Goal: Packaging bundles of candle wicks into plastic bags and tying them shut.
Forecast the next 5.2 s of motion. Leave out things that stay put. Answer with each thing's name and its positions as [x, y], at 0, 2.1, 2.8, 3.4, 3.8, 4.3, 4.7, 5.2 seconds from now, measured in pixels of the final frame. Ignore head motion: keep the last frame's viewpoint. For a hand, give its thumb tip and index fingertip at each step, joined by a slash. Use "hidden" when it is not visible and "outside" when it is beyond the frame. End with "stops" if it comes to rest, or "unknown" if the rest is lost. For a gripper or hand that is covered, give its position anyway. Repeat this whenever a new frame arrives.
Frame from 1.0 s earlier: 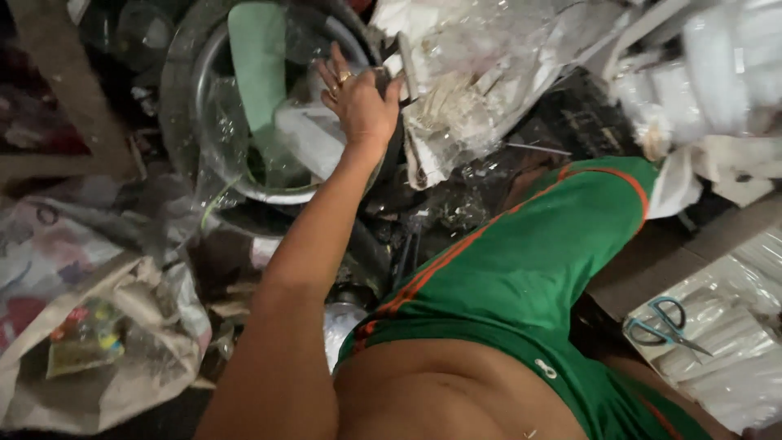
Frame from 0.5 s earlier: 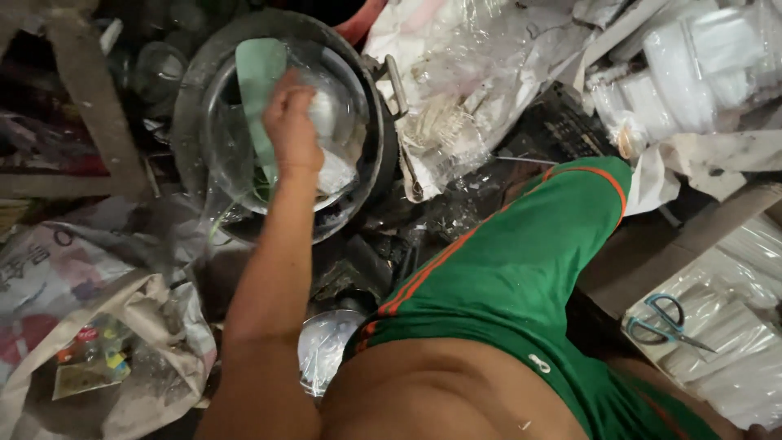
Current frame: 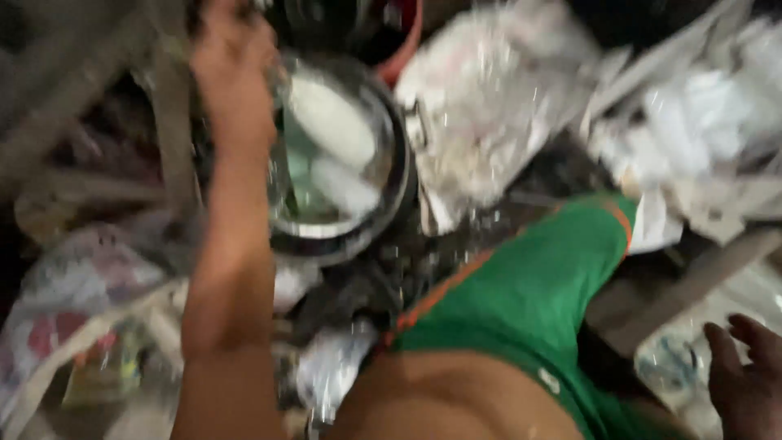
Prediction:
bundle of white candles: hidden hidden [667, 343] [743, 347] [771, 335] [765, 333] [743, 354] outside
clear plastic bag: hidden hidden hidden hidden hidden [679, 102] [769, 49] outside
left hand: [252, 16]/[259, 42] [603, 268]/[649, 305] [715, 357]/[684, 310] [683, 145]/[674, 141] [660, 123]/[657, 111] [658, 106]/[669, 104] [727, 76]/[729, 63] [733, 325]/[739, 323]

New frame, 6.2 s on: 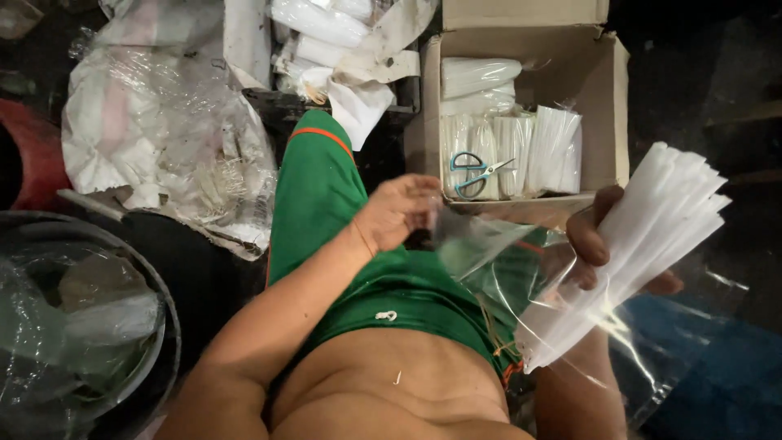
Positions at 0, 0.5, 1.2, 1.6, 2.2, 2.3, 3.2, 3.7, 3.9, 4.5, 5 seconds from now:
bundle of white candles: [623, 254] [598, 242] [584, 245] [489, 223] [444, 211] [441, 212] [460, 204] [487, 220] [459, 270] [448, 268] [435, 267]
clear plastic bag: [550, 287] [550, 293] [373, 197] [350, 174] [381, 178] [385, 180] [399, 163] [403, 157] [427, 160] [423, 148] [382, 161]
left hand: [435, 203]/[439, 186] [459, 226]/[465, 238] [342, 164]/[342, 132] [340, 153]/[333, 133] [378, 168]/[378, 136] [381, 175]/[381, 136] [375, 168]/[386, 178] [367, 178]/[387, 137] [397, 181]/[416, 144] [412, 206]/[443, 178] [397, 238]/[426, 205]
right hand: [675, 296]/[619, 197] [652, 278]/[587, 187] [626, 258]/[584, 191] [524, 210]/[464, 163] [469, 190]/[419, 157] [466, 189]/[417, 160] [479, 192]/[433, 172] [507, 194]/[446, 186] [486, 246]/[418, 261] [445, 235]/[419, 225] [403, 247]/[400, 215]

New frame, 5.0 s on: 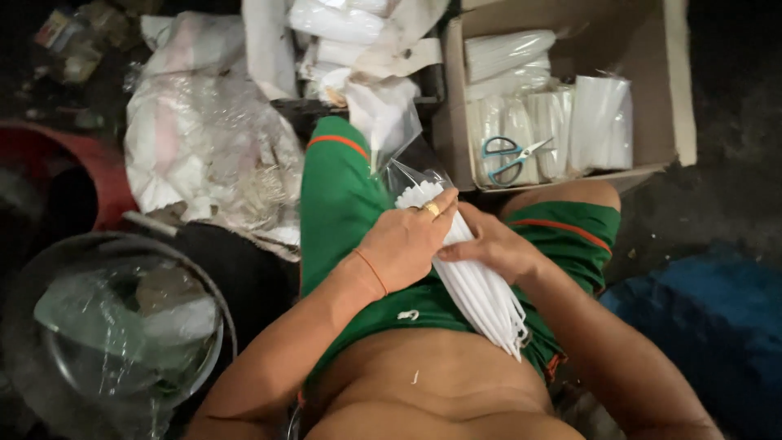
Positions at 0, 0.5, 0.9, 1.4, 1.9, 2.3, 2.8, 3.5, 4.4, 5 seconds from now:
bundle of white candles: [467, 269] [363, 227] [309, 192] [338, 147] [320, 146] [314, 202] [308, 204] [337, 203] [337, 192] [352, 252]
clear plastic bag: [403, 165] [350, 205] [315, 205] [338, 147] [313, 126] [314, 202] [308, 204] [339, 208] [337, 192] [352, 252]
left hand: [425, 241]/[453, 206] [338, 239]/[326, 191] [298, 228]/[275, 152] [306, 196]/[285, 110] [337, 197]/[318, 160] [329, 238]/[291, 163] [314, 169]/[310, 170] [373, 216]/[372, 216] [379, 237]/[385, 252] [326, 316]/[315, 339]
right hand: [430, 252]/[427, 218] [360, 203]/[360, 181] [346, 171]/[302, 135] [333, 212]/[346, 134] [356, 183]/[344, 140] [345, 240]/[330, 191] [325, 205]/[305, 150] [373, 287]/[371, 286] [347, 306]/[351, 308] [321, 301]/[320, 292]

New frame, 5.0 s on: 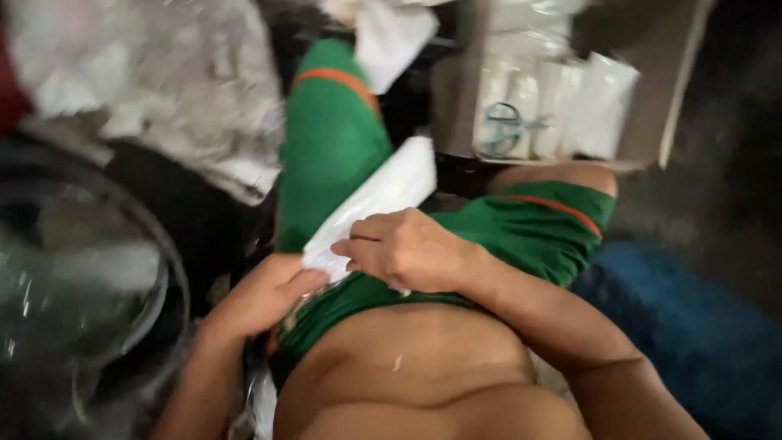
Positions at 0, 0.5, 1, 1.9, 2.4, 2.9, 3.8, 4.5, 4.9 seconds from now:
bundle of white candles: [373, 205] [401, 176] [405, 171] [364, 213] [355, 182] [345, 190] [339, 239] stops
clear plastic bag: [373, 205] [396, 181] [401, 179] [347, 223] [349, 190] [334, 197] [319, 245] [332, 244] [332, 244]
bunch of cream wick strings: [221, 103] [221, 103] [221, 103] [221, 103] [221, 103] [241, 120] [186, 41] [369, 180] [400, 159]
left hand: [325, 271]/[310, 294] [383, 216]/[370, 236] [389, 205]/[374, 223] [267, 134]/[280, 144] [250, 124]/[234, 121] [228, 130]/[212, 135] [146, 49]/[165, 64] [306, 124]/[302, 131] [391, 158]/[371, 152]
right hand: [348, 264]/[343, 251] [463, 193]/[465, 176] [443, 157]/[446, 144] [432, 192]/[424, 154] [421, 167]/[415, 134] [417, 173]/[412, 144] [399, 225]/[398, 168] [382, 161]/[385, 99] [433, 124]/[412, 97]

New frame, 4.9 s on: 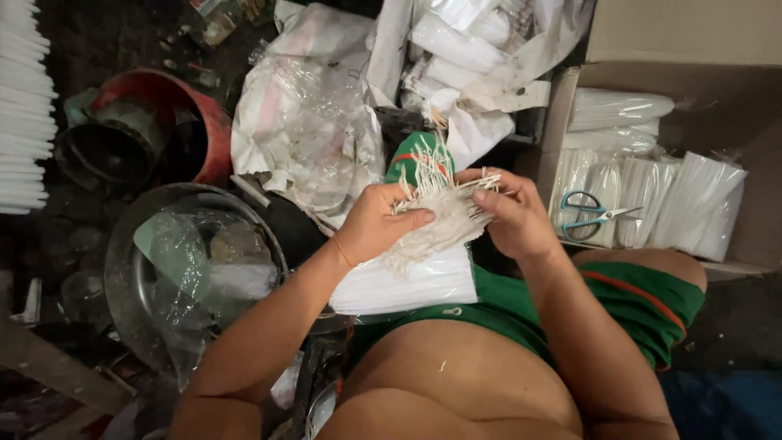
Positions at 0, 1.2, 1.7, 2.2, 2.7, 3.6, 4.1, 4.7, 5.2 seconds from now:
bundle of white candles: [403, 284] [403, 284] [403, 284] [403, 284] [417, 273] [445, 243] [447, 247] [449, 276] [435, 248]
clear plastic bag: [396, 286] [396, 286] [396, 286] [396, 286] [409, 282] [437, 248] [438, 253] [445, 278] [419, 257]
bunch of cream wick strings: [440, 214] [459, 198] [497, 115] [516, 117] stops
single wick string: hidden [553, 151] [600, 202] [559, 237] [535, 253] [444, 287] [434, 295] [397, 266] [397, 285]
left hand: [439, 214]/[426, 210] [449, 203]/[443, 196] [483, 127]/[472, 119] [414, 246]/[401, 219] [376, 337]/[379, 331] [425, 259]/[425, 260] [419, 278]/[423, 283] [414, 296]/[403, 310] [399, 277]/[391, 284]
right hand: [473, 195]/[463, 176] [581, 133]/[577, 140] [622, 178]/[625, 187] [593, 208]/[599, 215] [571, 217]/[573, 226] [451, 270]/[446, 270] [435, 267]/[431, 273] [385, 270]/[382, 266] [411, 290]/[405, 274]

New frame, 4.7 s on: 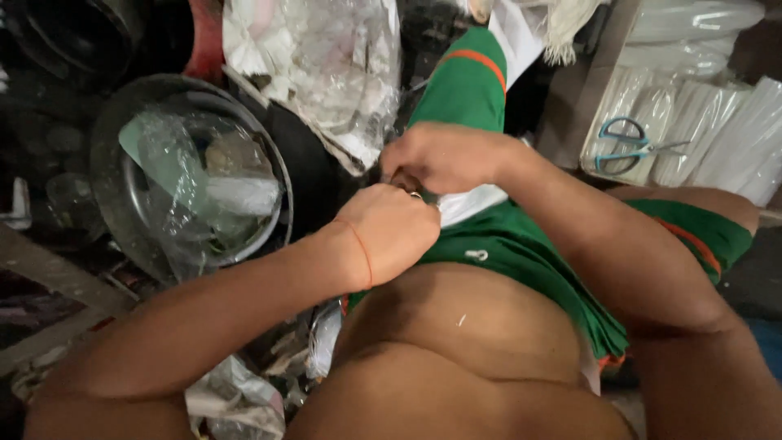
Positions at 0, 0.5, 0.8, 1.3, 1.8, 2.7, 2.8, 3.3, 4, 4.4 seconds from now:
bundle of white candles: [468, 202] [455, 168] [465, 179] [468, 201] [432, 153] [449, 170] [454, 169] [460, 167] [456, 154] [456, 164]
clear plastic bag: [462, 204] [436, 178] [456, 181] [465, 201] [424, 153] [444, 171] [448, 169] [452, 166] [449, 153] [454, 163]
single wick string: [409, 187] [408, 208] [419, 213] [397, 171] [403, 183] [490, 147] [497, 146] [507, 137] [509, 127] [487, 114]
left hand: [425, 223]/[412, 236] [410, 201]/[400, 208] [433, 196]/[427, 204] [424, 212]/[416, 230] [410, 157]/[406, 173] [433, 149]/[456, 148] [446, 147]/[466, 143] [454, 212]/[486, 138] [511, 204]/[478, 132] [473, 124]/[478, 121]
right hand: [396, 189]/[393, 186] [427, 212]/[420, 194] [426, 230]/[417, 233] [398, 180]/[389, 176] [425, 200]/[401, 196] [476, 142]/[481, 141] [484, 140]/[487, 138] [496, 131]/[497, 128] [486, 128]/[484, 129] [489, 134]/[485, 141]

